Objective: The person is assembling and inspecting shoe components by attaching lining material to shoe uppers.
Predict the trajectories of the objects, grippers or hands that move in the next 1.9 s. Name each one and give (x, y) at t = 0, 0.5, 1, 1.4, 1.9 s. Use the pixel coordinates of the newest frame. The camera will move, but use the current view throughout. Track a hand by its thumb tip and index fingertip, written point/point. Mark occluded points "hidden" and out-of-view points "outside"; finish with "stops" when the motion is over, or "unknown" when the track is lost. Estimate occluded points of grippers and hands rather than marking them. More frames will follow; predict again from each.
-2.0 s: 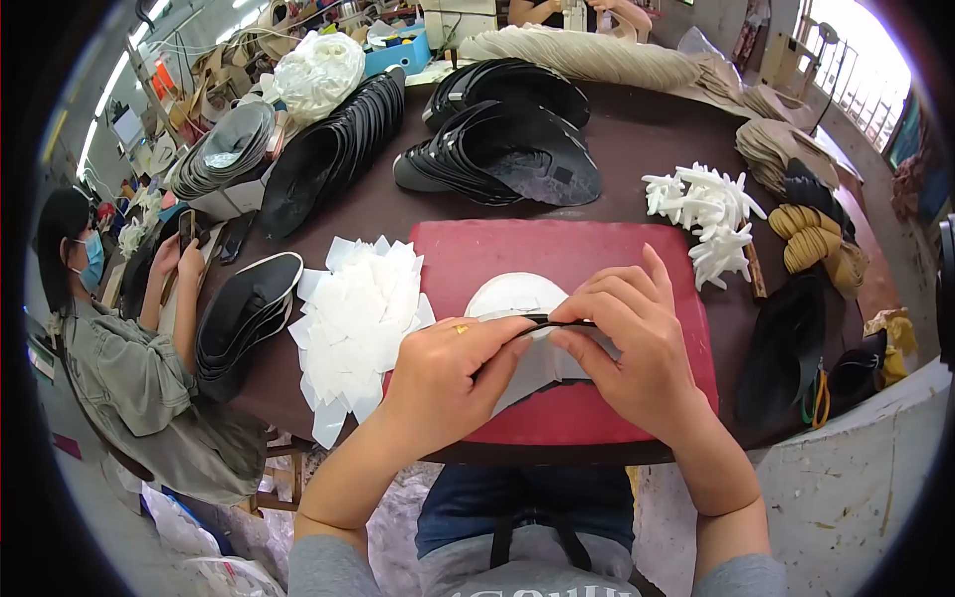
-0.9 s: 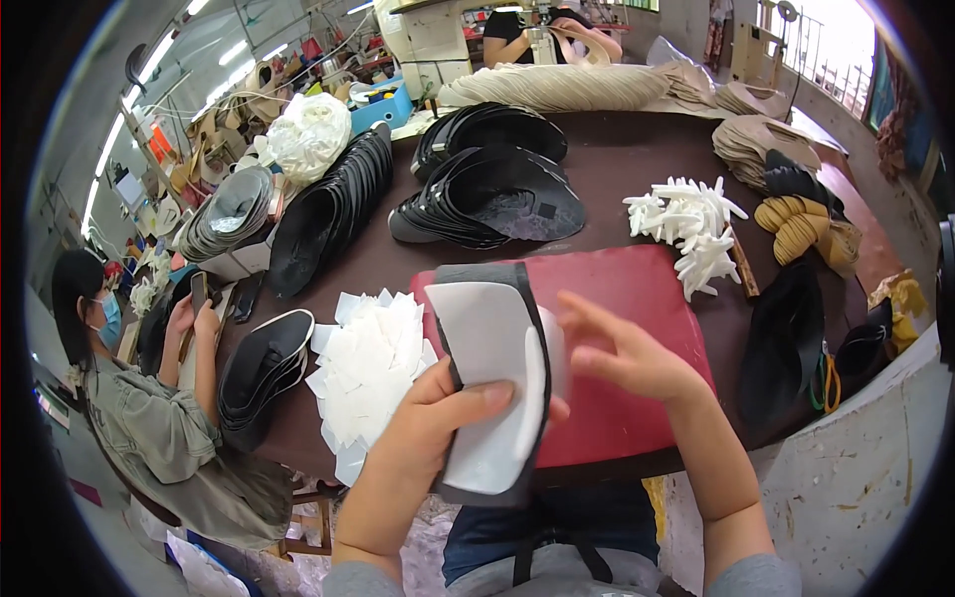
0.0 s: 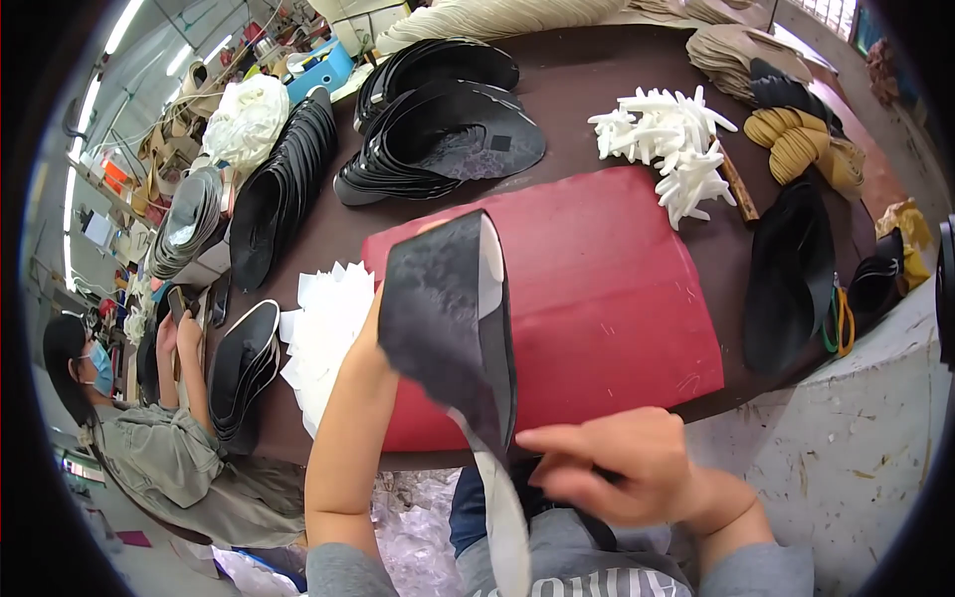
black shoe upper with white toe reinforcement: (452, 351) (401, 412) (568, 401) (588, 422) (576, 398)
white foam padding strip: (491, 257) (481, 267) (541, 287) (561, 304) (595, 302)
left hand: (466, 229)/(480, 205) (447, 285)/(461, 264) (516, 327)/(526, 277) (543, 333)/(569, 292) (545, 311)/(559, 274)
right hand: (544, 478)/(529, 449) (567, 353)/(555, 333) (579, 289)/(558, 267) (606, 311)/(580, 294) (621, 303)/(609, 284)

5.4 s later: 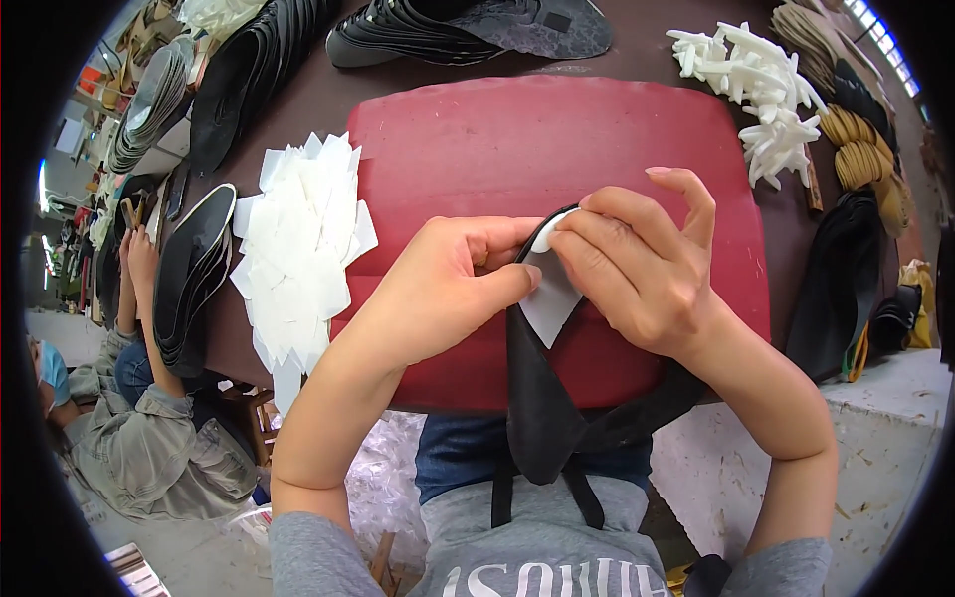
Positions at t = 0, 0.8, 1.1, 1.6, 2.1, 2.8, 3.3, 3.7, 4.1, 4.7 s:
black shoe upper with white toe reinforcement: (555, 373) (550, 358) (541, 356) (539, 362) (535, 354) (487, 275) (463, 235) (502, 230) stops
black shoe lining piece: (836, 284) (836, 284) (836, 284) (836, 284) (836, 284) (836, 284) (836, 284) (853, 275) (830, 294) (620, 201)
white foam padding strip: (549, 233) (567, 218) (543, 225) (535, 225) (565, 221) hidden hidden hidden hidden hidden
left hand: (526, 285)/(553, 237) (527, 252)/(535, 212) (507, 259)/(516, 232) (518, 272)/(531, 242) (512, 258)/(522, 239) (484, 207)/(457, 99) (523, 407)/(529, 336) (605, 426)/(594, 335) (800, 290)/(775, 268) (501, 154)/(491, 123)
right hand: (567, 245)/(564, 241) (591, 214)/(589, 191) (572, 210)/(575, 200) (548, 236)/(546, 232) (588, 214)/(590, 197) (563, 204)/(572, 66) (682, 298)/(699, 246) (786, 375)/(800, 357) (823, 351)/(827, 355) (709, 89)/(701, 71)

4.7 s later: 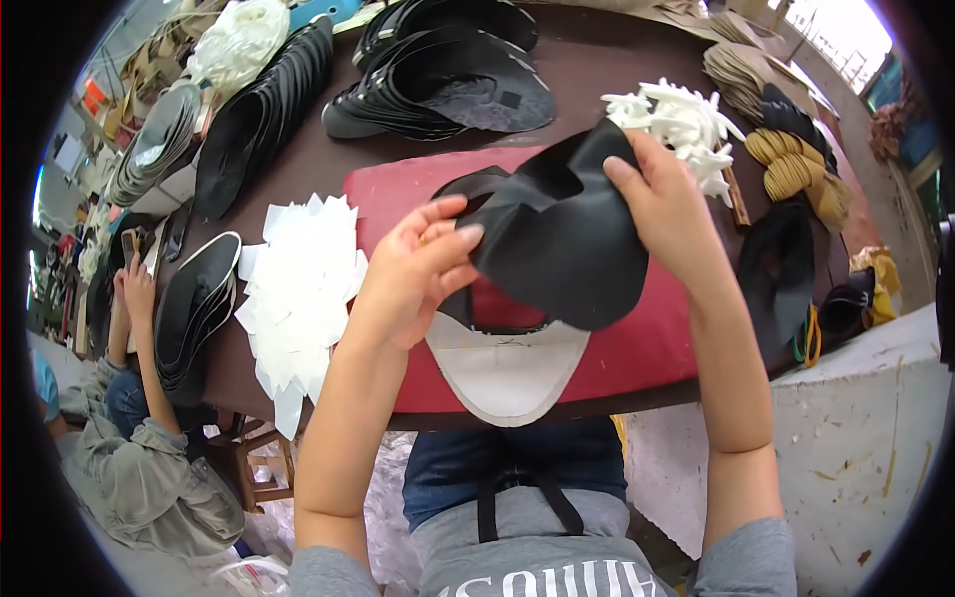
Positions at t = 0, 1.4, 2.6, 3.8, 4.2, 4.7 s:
black shoe upper with white toe reinforcement: (504, 340) (504, 340) (504, 340) (504, 340) (504, 340) (501, 300)
black shoe lining piece: (555, 239) (465, 267) (502, 277) (502, 306) (501, 300) (501, 288)
left hand: (466, 210)/(459, 188) (416, 268)/(417, 245) (444, 291)/(441, 250) (471, 354)/(448, 317) (553, 417)/(567, 363) (567, 394)/(562, 332)
right hand: (616, 146)/(613, 132) (544, 348)/(544, 338) (588, 261)/(580, 273) (580, 325)/(579, 309) (591, 300)/(586, 279) (586, 267)/(573, 245)

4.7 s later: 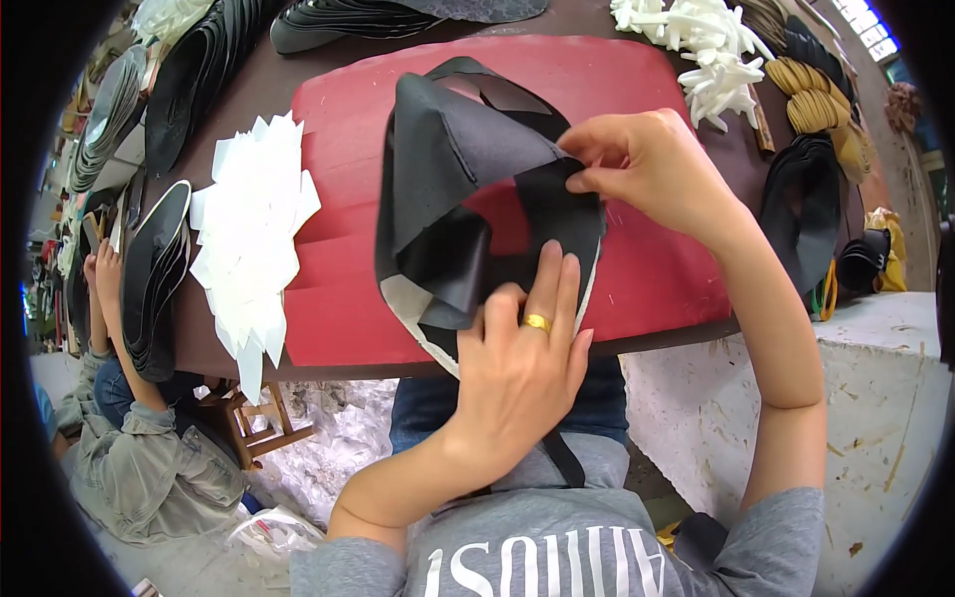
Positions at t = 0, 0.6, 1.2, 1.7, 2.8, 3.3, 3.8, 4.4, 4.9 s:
black shoe upper with white toe reinforcement: (485, 224) (464, 225) (473, 214) (529, 171) (454, 177) (449, 176) (445, 160) (618, 149) (628, 154)
black shoe lining piece: (485, 209) (479, 217) (491, 220) (539, 177) (456, 206) (451, 197) (451, 176) (686, 126) (708, 131)
left hand: (568, 336)/(564, 262) (557, 325)/(563, 261) (572, 267)/(571, 212) (570, 295)/(558, 242) (608, 269)/(602, 213) (607, 266)/(592, 204) (597, 259)/(580, 210) (602, 190)/(597, 162) (625, 182)/(630, 152)
right hand: (592, 181)/(575, 154) (591, 164)/(568, 131) (632, 99)/(606, 51) (662, 119)/(651, 99) (624, 149)/(598, 105) (629, 133)/(600, 94) (630, 144)/(618, 111) (682, 118)/(669, 97) (679, 131)/(687, 105)

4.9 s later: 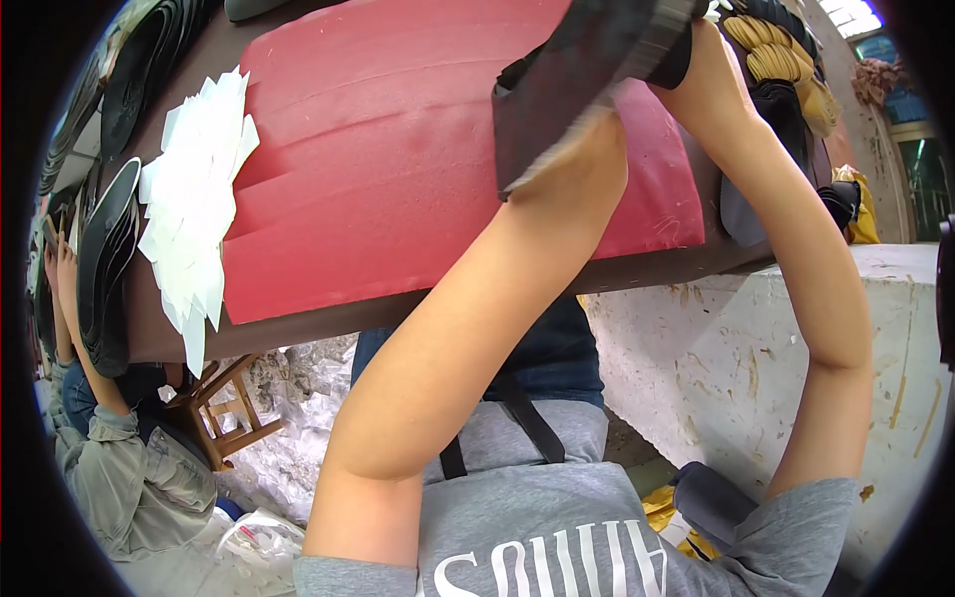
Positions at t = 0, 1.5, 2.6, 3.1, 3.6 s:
black shoe upper with white toe reinforcement: (582, 82) (614, 124) (416, 122) (389, 135) (402, 138)
black shoe lining piece: (664, 60) hidden (421, 153) (423, 174) (430, 202)
left hand: (580, 113)/(584, 83) (516, 121)/(527, 97) (317, 218)/(314, 169) (363, 241)/(364, 184) (383, 238)/(369, 169)
right hand: (634, 62)/(641, 39) (625, 82)/(611, 58) (518, 203)/(471, 155) (520, 196)/(489, 157) (524, 176)/(492, 154)

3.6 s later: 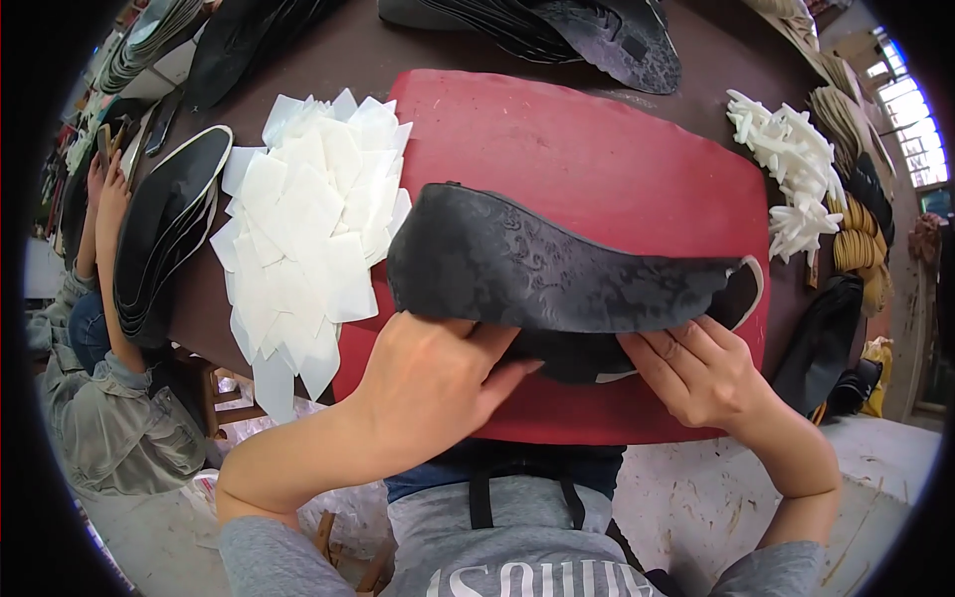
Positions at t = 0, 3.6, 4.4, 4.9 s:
black shoe upper with white toe reinforcement: (560, 276) (559, 263) (566, 268) (557, 255)
black shoe lining piece: (567, 354) (564, 311) (566, 312) (569, 274)
left hand: (511, 366)/(524, 303) (542, 392)/(555, 320) (542, 404)/(573, 353) (544, 370)/(558, 352)
right hand: (647, 354)/(632, 329) (596, 308)/(638, 287) (639, 311)/(675, 298) (598, 401)/(620, 349)

